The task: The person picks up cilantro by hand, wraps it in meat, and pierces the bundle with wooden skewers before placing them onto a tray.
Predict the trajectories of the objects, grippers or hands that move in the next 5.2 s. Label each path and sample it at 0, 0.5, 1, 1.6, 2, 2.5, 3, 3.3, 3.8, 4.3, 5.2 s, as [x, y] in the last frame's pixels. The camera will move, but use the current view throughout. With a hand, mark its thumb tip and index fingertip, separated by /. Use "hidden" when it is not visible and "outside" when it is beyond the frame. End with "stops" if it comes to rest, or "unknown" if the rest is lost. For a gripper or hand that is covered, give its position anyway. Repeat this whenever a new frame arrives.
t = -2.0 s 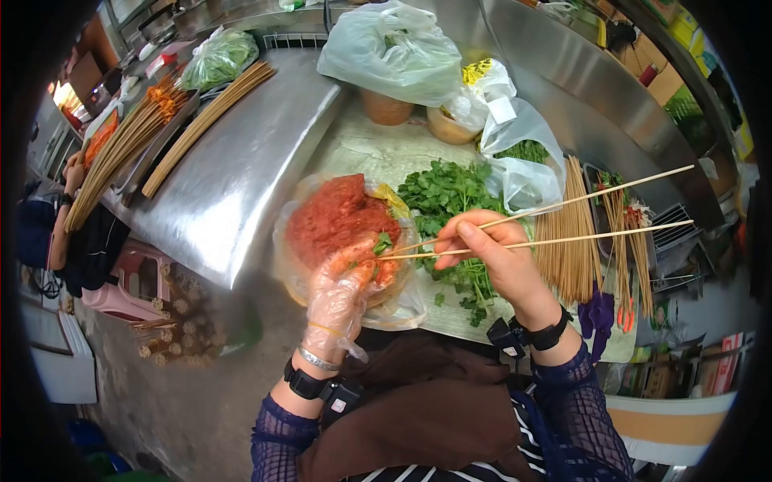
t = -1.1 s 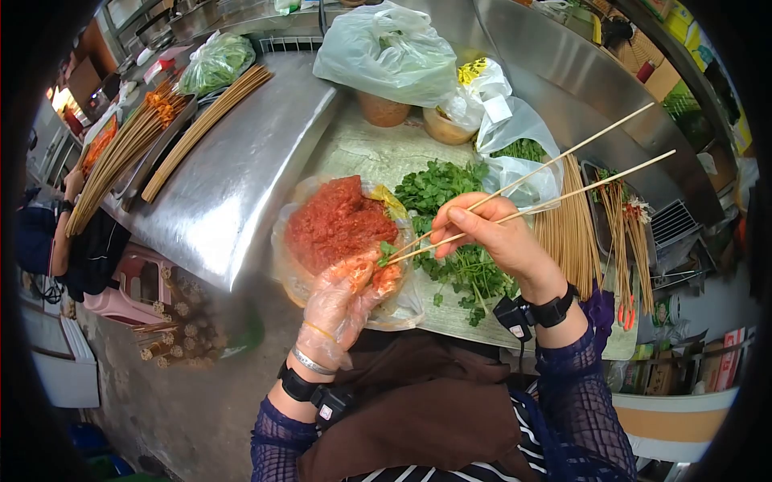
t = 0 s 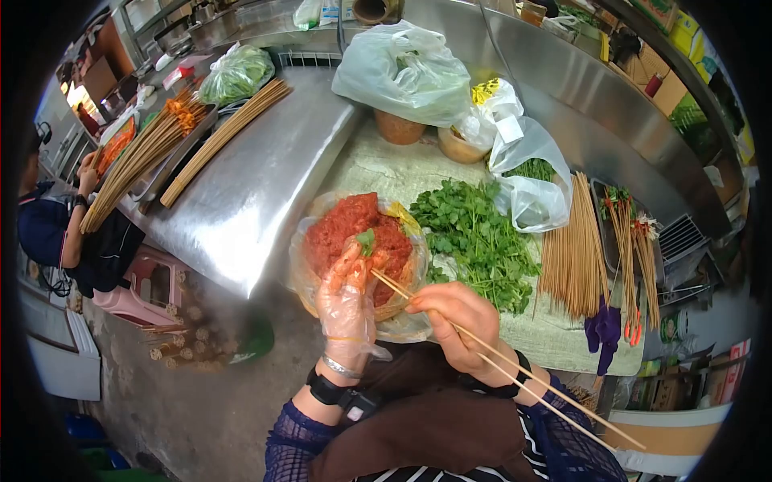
pair of wooden skewers: [502, 360] [497, 368] [491, 313] [440, 304] [436, 301] [431, 304] [430, 304] [437, 282] [580, 239] [635, 257] hidden
meat-wrapped cilantro bundle: [365, 249] [370, 254] [362, 252] [350, 251] [355, 252] [351, 251] [354, 253] [343, 247] [531, 155] [634, 199] hidden
left hand: [359, 267]/[357, 248] [359, 270]/[358, 252] [364, 250]/[350, 227] [358, 257]/[314, 225] [363, 261]/[325, 227] [362, 265]/[325, 229] [362, 265]/[325, 229] [350, 258]/[306, 228] [345, 249]/[335, 224] [343, 253]/[333, 228] [353, 261]/[345, 231]
right hand: [431, 312]/[422, 304] [409, 306]/[402, 292] [467, 293]/[454, 277] [455, 306]/[449, 296] [458, 309]/[450, 305] [454, 315]/[444, 312] [452, 319]/[447, 316] [506, 298]/[498, 292] [608, 283]/[599, 265] [646, 261]/[639, 251] [621, 285]/[634, 266]

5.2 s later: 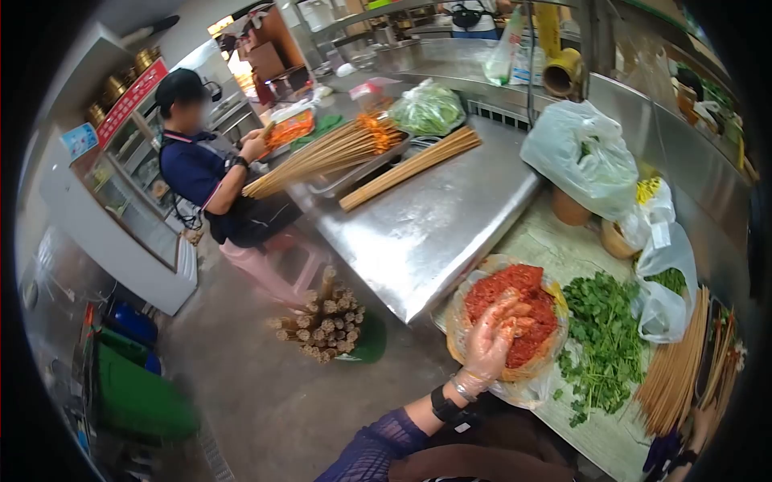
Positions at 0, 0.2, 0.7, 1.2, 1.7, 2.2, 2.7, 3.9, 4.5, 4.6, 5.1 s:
cilantro sprig: hidden hidden hidden hidden hidden [674, 302] [654, 333] [567, 387] [566, 371] [561, 372] [551, 389]
left hand: [512, 325]/[514, 297] [513, 327]/[516, 299] [525, 323]/[516, 297] [519, 326]/[518, 300] [520, 327]/[520, 302] [521, 327]/[521, 304] [519, 328]/[522, 306] [546, 379]/[550, 374] [540, 369]/[541, 360] [543, 372]/[542, 362] [532, 392]/[537, 381]

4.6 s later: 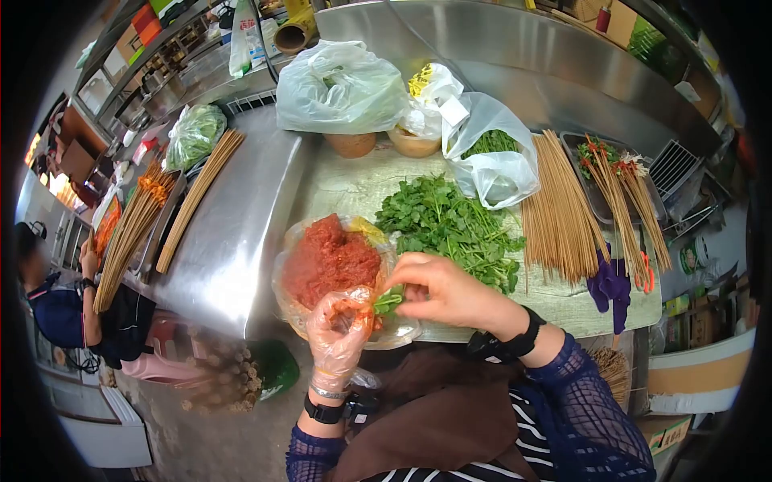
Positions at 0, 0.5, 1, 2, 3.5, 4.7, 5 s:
cilantro sprig: [388, 300] [398, 319] [427, 329] [426, 327] [428, 327] [360, 283] [361, 278]
slice of red marinated meat: hidden hidden [297, 282] [293, 278] [327, 262] [339, 286] [342, 279]
left hand: [368, 311]/[360, 302] [384, 331]/[380, 319] [301, 293]/[300, 279] [292, 278]/[296, 273] [329, 272]/[329, 262] [340, 291]/[334, 282] [344, 287]/[338, 273]
right hand: [403, 311]/[388, 291] [405, 311]/[402, 303] [435, 323]/[436, 318] [434, 322]/[434, 317] [436, 321]/[434, 315] [430, 247]/[429, 237] [555, 202]/[560, 194]

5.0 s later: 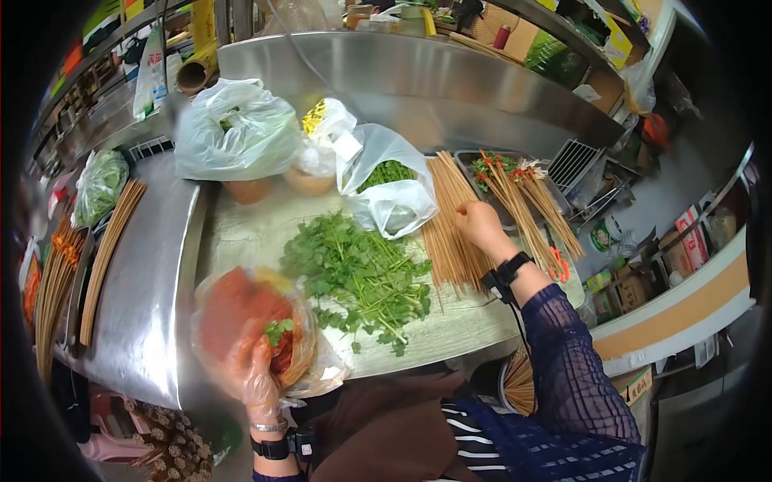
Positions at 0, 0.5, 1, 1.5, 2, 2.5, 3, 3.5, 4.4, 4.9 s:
cilantro sprig: [277, 330] [281, 335] [278, 335] [247, 324] [258, 329] [285, 334] [287, 334] [288, 334] [285, 335] [248, 319]
slice of red marinated meat: [259, 334] [262, 340] [268, 344] [238, 340] [246, 344] [275, 342] [277, 344] [279, 344] [283, 345] [252, 335]
pair of wooden skewers: hidden hidden [471, 214] [379, 271] [387, 327] [374, 275] [376, 288] [390, 275] [394, 260] [410, 329]
left hand: [263, 342]/[254, 328] [272, 341]/[263, 326] [268, 345]/[264, 328] [237, 344]/[231, 329] [244, 351]/[236, 338] [273, 345]/[273, 327] [277, 347]/[277, 333] [274, 347]/[267, 328] [281, 350]/[277, 337] [247, 342]/[243, 326]
right hand: [456, 220]/[460, 212] [462, 228]/[469, 231] [471, 211]/[473, 213] [375, 272]/[372, 268] [334, 350]/[325, 353] [348, 265]/[329, 280] [360, 270]/[347, 286] [367, 268]/[351, 288] [359, 265]/[344, 285] [368, 327]/[347, 334]

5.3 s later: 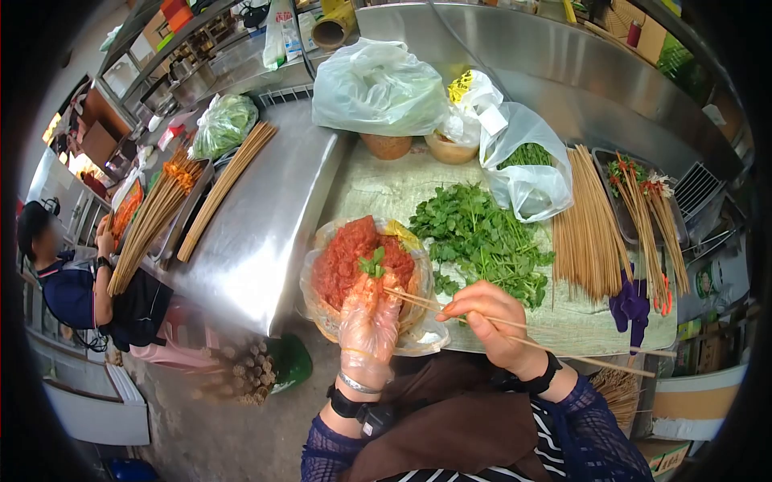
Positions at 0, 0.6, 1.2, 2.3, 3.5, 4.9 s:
cilantro sprig: [373, 265] [364, 262] [355, 263] [355, 262] [639, 161] hidden
slice of red marinated meat: [373, 281] [364, 278] [356, 280] [354, 281] [641, 168] hidden
pair of wooden skewers: [521, 334] [504, 371] [511, 353] [480, 375] [658, 228] hidden
left hand: [365, 290]/[366, 273] [354, 284]/[348, 268] [350, 287]/[351, 271] [351, 288]/[345, 269] [341, 278]/[328, 259] [345, 284]/[341, 264]
right hand: [469, 317]/[452, 313] [442, 333]/[429, 323] [458, 327]/[442, 320] [413, 330]/[402, 320] [673, 224]/[667, 213] [540, 185]/[532, 182]

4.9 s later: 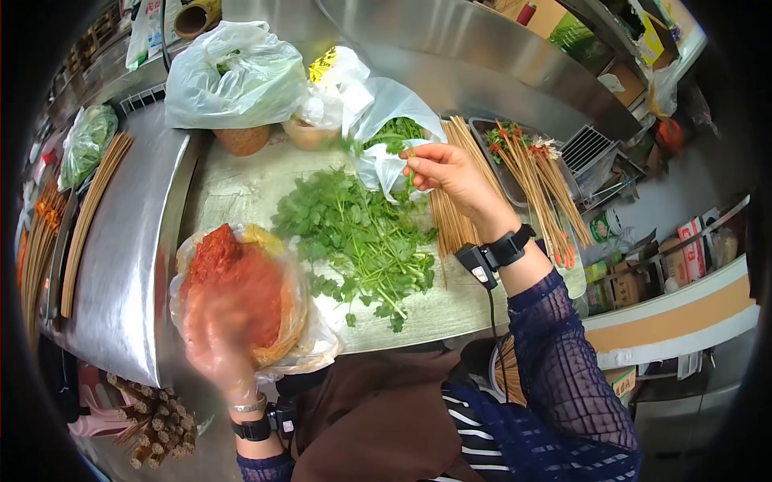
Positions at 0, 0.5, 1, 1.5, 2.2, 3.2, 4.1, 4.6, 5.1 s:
cilantro sprig: [392, 154] [390, 160] [391, 202] [387, 243] hidden hidden hidden hidden hidden
left hand: [211, 313]/[202, 291] [215, 311]/[204, 289] [214, 312]/[205, 290] [214, 309]/[208, 289] [224, 318]/[217, 295] stops
right hand: [413, 160]/[404, 157] [410, 169]/[396, 167] [396, 195]/[389, 199] [402, 252]/[407, 242] [404, 240]/[397, 221] [419, 227]/[421, 222] [436, 236]/[427, 220] [424, 221]/[426, 224] [433, 239]/[433, 228]

